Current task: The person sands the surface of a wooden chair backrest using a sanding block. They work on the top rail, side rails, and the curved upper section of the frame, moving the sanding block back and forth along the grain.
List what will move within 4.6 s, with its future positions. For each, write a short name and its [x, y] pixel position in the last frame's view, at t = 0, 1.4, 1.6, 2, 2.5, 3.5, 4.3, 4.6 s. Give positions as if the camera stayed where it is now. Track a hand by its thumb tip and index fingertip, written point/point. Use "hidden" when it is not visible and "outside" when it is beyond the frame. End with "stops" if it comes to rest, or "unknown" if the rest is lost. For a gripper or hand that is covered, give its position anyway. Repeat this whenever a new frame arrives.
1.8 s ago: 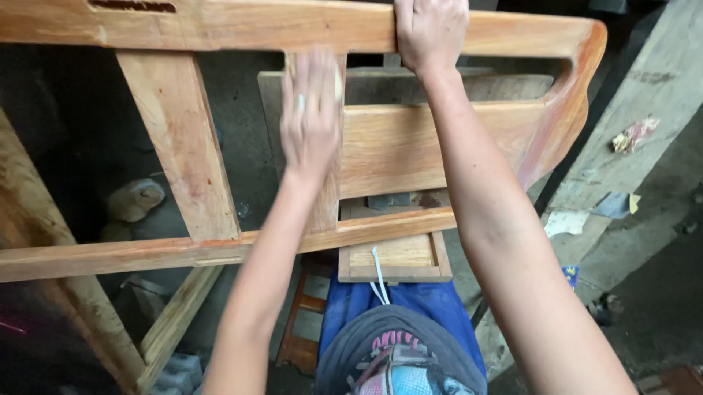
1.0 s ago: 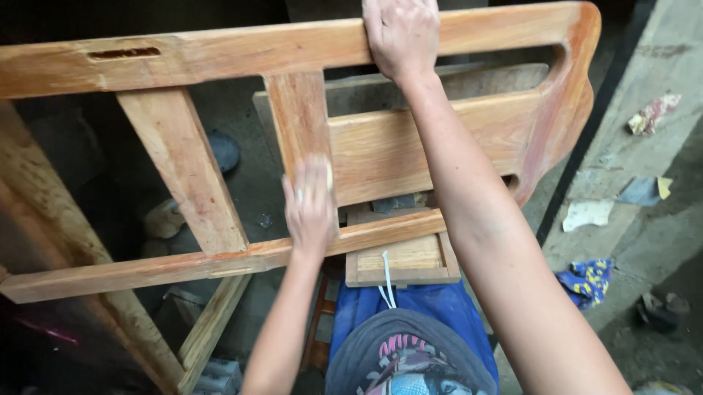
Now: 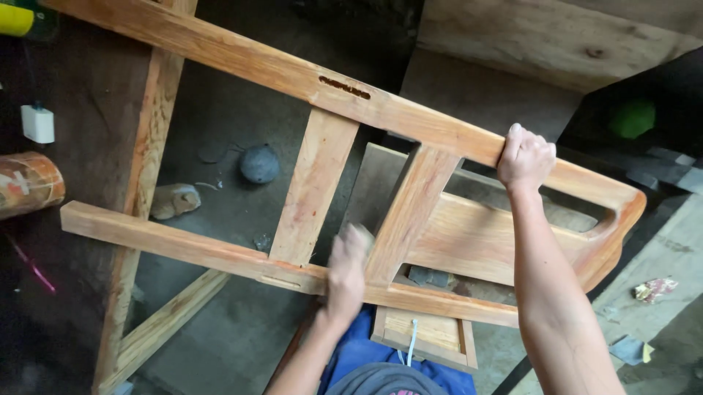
wooden chair backrest frame: [313, 184] [324, 190] [325, 191] [321, 191] [326, 190] [327, 198] stops
folded sandpaper pad: [358, 239] [140, 25] [157, 22] [142, 17] [157, 21] [186, 29] [142, 6] outside
left hand: [358, 253]/[354, 234] [156, 45]/[149, 4] [196, 49]/[178, 16] [155, 31]/[157, 3] [199, 48]/[218, 17] [210, 53]/[214, 23] [137, 31]/[148, 14] [138, 33]/outside

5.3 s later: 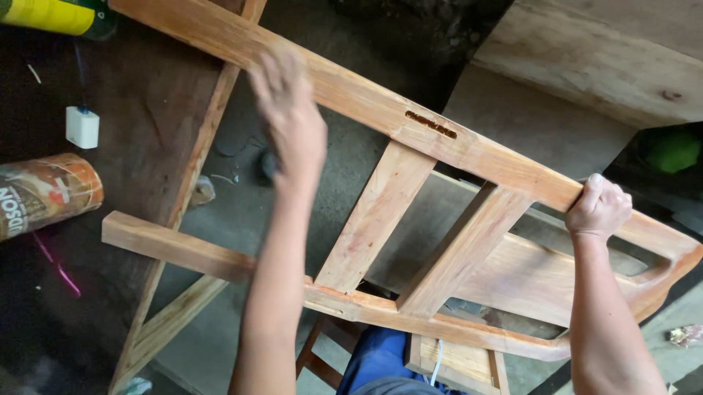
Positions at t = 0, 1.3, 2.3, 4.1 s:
folded sandpaper pad: [281, 60] [245, 56] hidden [185, 54]
left hand: [292, 90]/[291, 53] [267, 77]/[247, 54] [156, 26]/[150, 4] [217, 85]/[196, 66]

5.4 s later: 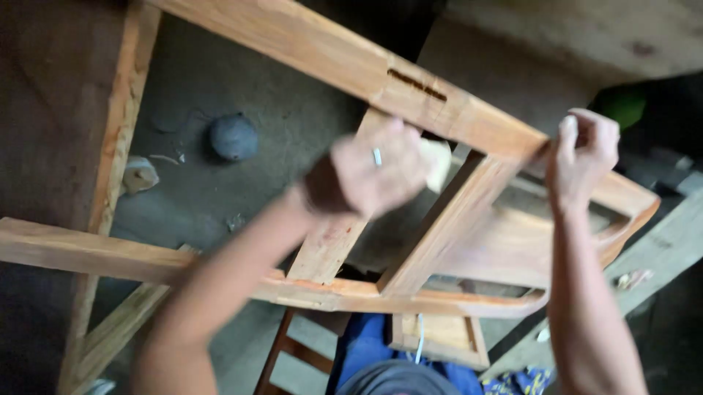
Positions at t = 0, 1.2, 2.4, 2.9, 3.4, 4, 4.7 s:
wooden chair backrest frame: [346, 214] [326, 214] [319, 215] [319, 218] [309, 212] [308, 222] [301, 220]
folded sandpaper pad: [434, 165] [326, 109] [330, 107] [298, 97] [262, 86] [311, 98] [159, 4]
left hand: [424, 168]/[426, 156] [337, 163]/[319, 173] [336, 164]/[317, 172] [338, 162]/[323, 164] [329, 162]/[313, 176] [324, 166]/[312, 180] [323, 162]/[310, 179]
right hand: [571, 122]/[564, 119] [329, 106]/[337, 113] [340, 100]/[337, 102] [110, 44]/[154, 50] [264, 77]/[263, 78] [316, 91]/[312, 101] [253, 31]/[244, 8]

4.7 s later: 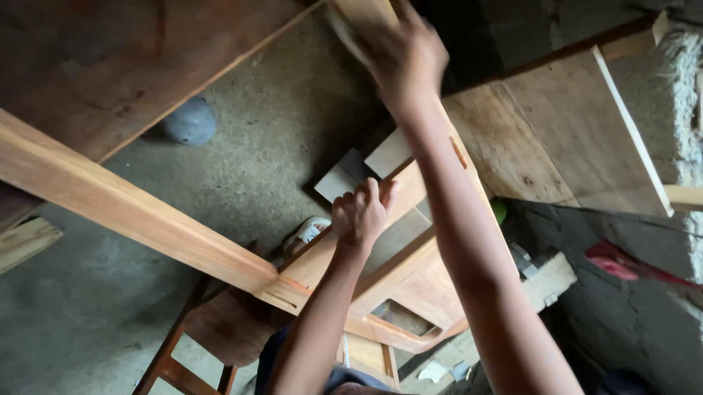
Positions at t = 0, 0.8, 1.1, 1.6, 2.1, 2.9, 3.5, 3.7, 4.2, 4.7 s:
wooden chair backrest frame: [354, 227] [360, 229] [365, 228] [363, 227] [365, 231] [361, 247] [362, 243] [354, 242] [368, 230] [357, 231]
folded sandpaper pad: [349, 27] [439, 124] [440, 120] [397, 57] [443, 144] outside [405, 66] outside [448, 158] outside
left hand: [398, 188]/[372, 196] [402, 189]/[372, 196] [406, 191]/[376, 199] [400, 186]/[374, 195] [402, 194]/[375, 193] [396, 199]/[375, 200] [401, 197]/[373, 201] [380, 206]/[365, 199] [401, 192]/[374, 196] [383, 201]/[370, 200]
right hand: [406, 82]/[418, 68] [428, 143]/[443, 128] [443, 145]/[436, 141] [411, 103]/[386, 68] [450, 174]/[429, 144] [346, 6]/outside [422, 123]/[386, 82] outside [449, 183]/[440, 164] outside

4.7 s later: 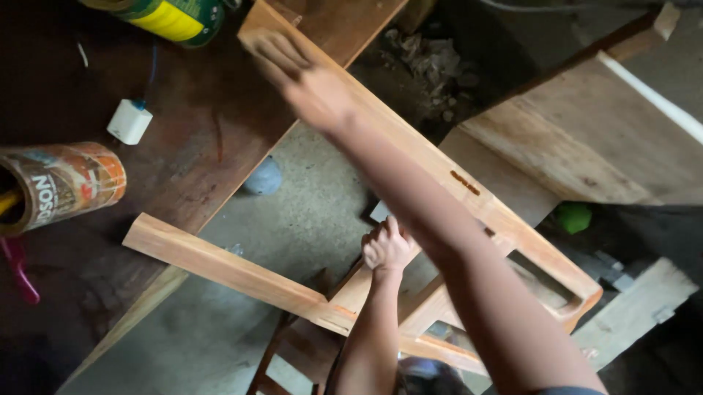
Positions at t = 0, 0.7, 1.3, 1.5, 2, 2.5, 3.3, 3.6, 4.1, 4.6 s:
wooden chair backrest frame: [382, 258] [381, 257] [386, 257] [385, 255] [383, 261] [381, 258] [392, 253] [390, 251] [401, 245] [405, 253]
folded sandpaper pad: [258, 42] [370, 121] [411, 139] [429, 149] [282, 24] [378, 103] [444, 159] [344, 62] [406, 116] [506, 201]
left hand: [402, 228]/[391, 229] [408, 221]/[390, 226] [410, 224]/[391, 232] [408, 223]/[390, 231] [408, 220]/[390, 226] [407, 218]/[390, 230] [410, 221]/[393, 231] [410, 217]/[393, 225] stops
right hand: [282, 84]/[257, 56] [387, 153]/[363, 136] [427, 165]/[410, 145] [436, 170]/[420, 152] [308, 67]/[285, 30] [386, 140]/[376, 114] [450, 174]/[441, 156] [335, 91]/[342, 78] [417, 135]/[415, 140] [512, 216]/[505, 209]

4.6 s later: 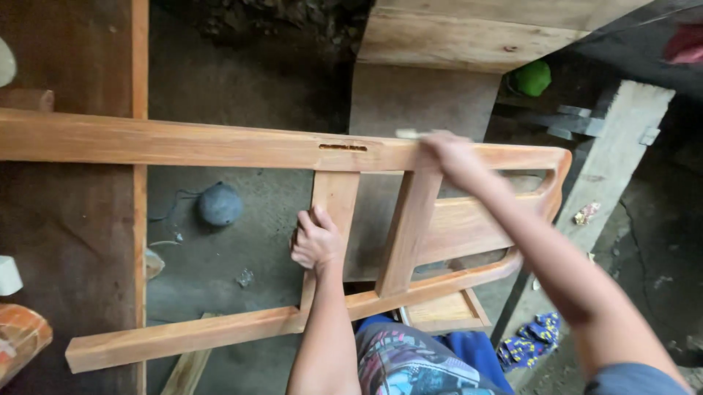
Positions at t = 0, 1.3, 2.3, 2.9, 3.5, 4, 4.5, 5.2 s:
wooden chair backrest frame: [330, 241] [330, 231] [332, 231] [334, 229] [332, 230] [327, 230] [330, 231] [319, 256]
folded sandpaper pad: [409, 134] [382, 121] [400, 129] [513, 137] [527, 140] [416, 150] [516, 140] [299, 173]
left hand: [316, 203]/[310, 218] [313, 204]/[308, 216] [316, 203]/[311, 215] [316, 202]/[315, 218] [316, 202]/[311, 217] [314, 203]/[308, 217] [314, 202]/[310, 217] [310, 209]/[300, 209]
right hand: [420, 146]/[412, 141] [396, 138]/[379, 124] [417, 150]/[407, 136] [518, 156]/[510, 143] [518, 170]/[520, 143] [409, 175]/[415, 151] [505, 170]/[510, 143] [318, 177]/[308, 167]

